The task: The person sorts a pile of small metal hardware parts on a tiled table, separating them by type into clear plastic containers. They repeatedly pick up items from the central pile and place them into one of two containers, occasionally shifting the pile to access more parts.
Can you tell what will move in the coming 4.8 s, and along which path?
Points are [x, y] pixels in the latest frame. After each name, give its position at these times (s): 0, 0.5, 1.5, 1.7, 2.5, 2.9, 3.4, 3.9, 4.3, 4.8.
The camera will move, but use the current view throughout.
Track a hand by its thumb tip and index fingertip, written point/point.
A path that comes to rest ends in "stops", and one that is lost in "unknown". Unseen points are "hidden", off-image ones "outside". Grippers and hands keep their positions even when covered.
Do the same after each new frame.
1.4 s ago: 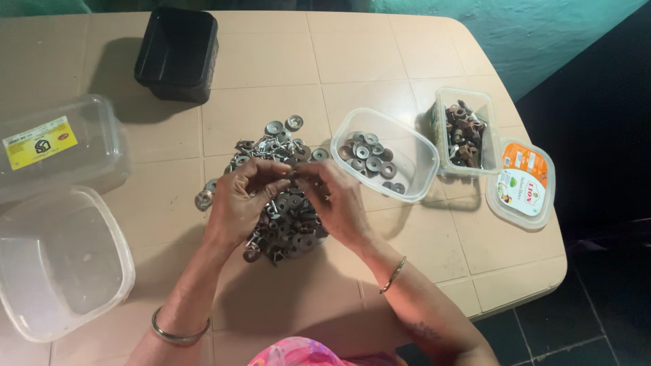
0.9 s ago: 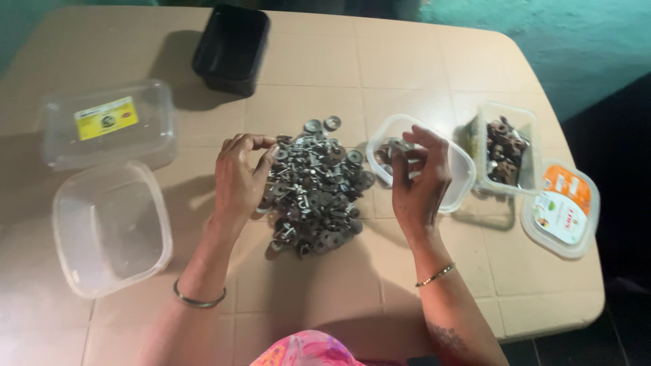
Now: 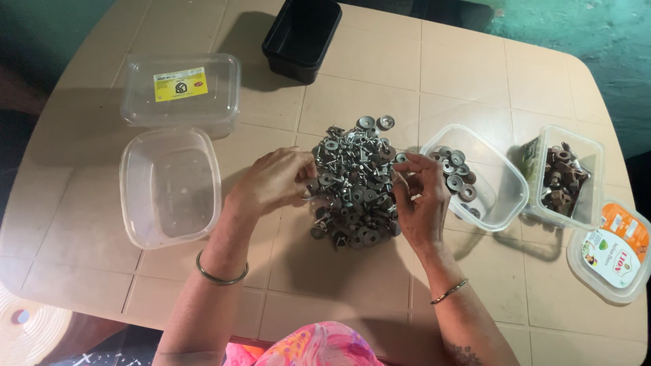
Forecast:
grey metal washer: [311, 186] [362, 174] hidden hidden hidden hidden hidden hidden hidden hidden
left hand: [303, 188]/[308, 178] [353, 178]/[352, 169] [321, 183]/[326, 175] [321, 176]/[321, 174] [360, 197]/[367, 188] [374, 185]/[370, 174] [372, 186]/[367, 177] [359, 194]/[363, 183] [362, 189]/[356, 180] [370, 175]/[370, 172]
right hand: [395, 176]/[408, 156] [364, 190]/[370, 174] [457, 165]/[479, 165] [445, 154]/[455, 154] [435, 162]/[432, 150] [394, 177]/[390, 170] [402, 175]/[403, 163] [408, 171]/[407, 167] [453, 153]/[458, 142] [396, 174]/[394, 179]

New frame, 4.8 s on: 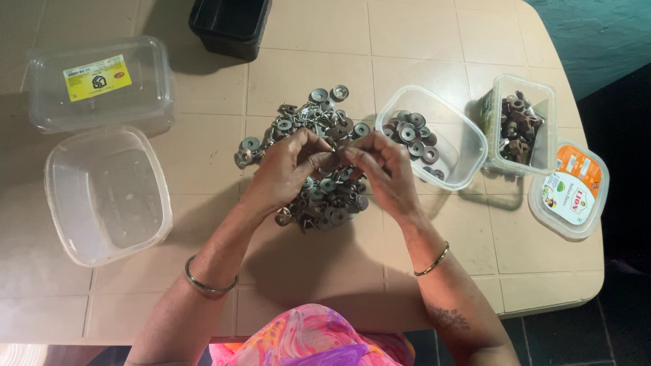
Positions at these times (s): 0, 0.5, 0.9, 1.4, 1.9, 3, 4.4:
grey metal washer: [340, 154] [336, 149] [408, 124] hidden hidden hidden hidden
left hand: [327, 155]/[327, 151] [322, 147]/[325, 143] [322, 148]/[319, 141] [326, 154]/[326, 144] [334, 161]/[331, 150] [336, 160]/[337, 145] [347, 162]/[342, 149]
right hand: [353, 150]/[352, 155] [345, 158]/[347, 147] [405, 125]/[407, 117] [383, 139]/[379, 130] [363, 148]/[362, 141] [353, 159]/[351, 141] [366, 148]/[365, 138]

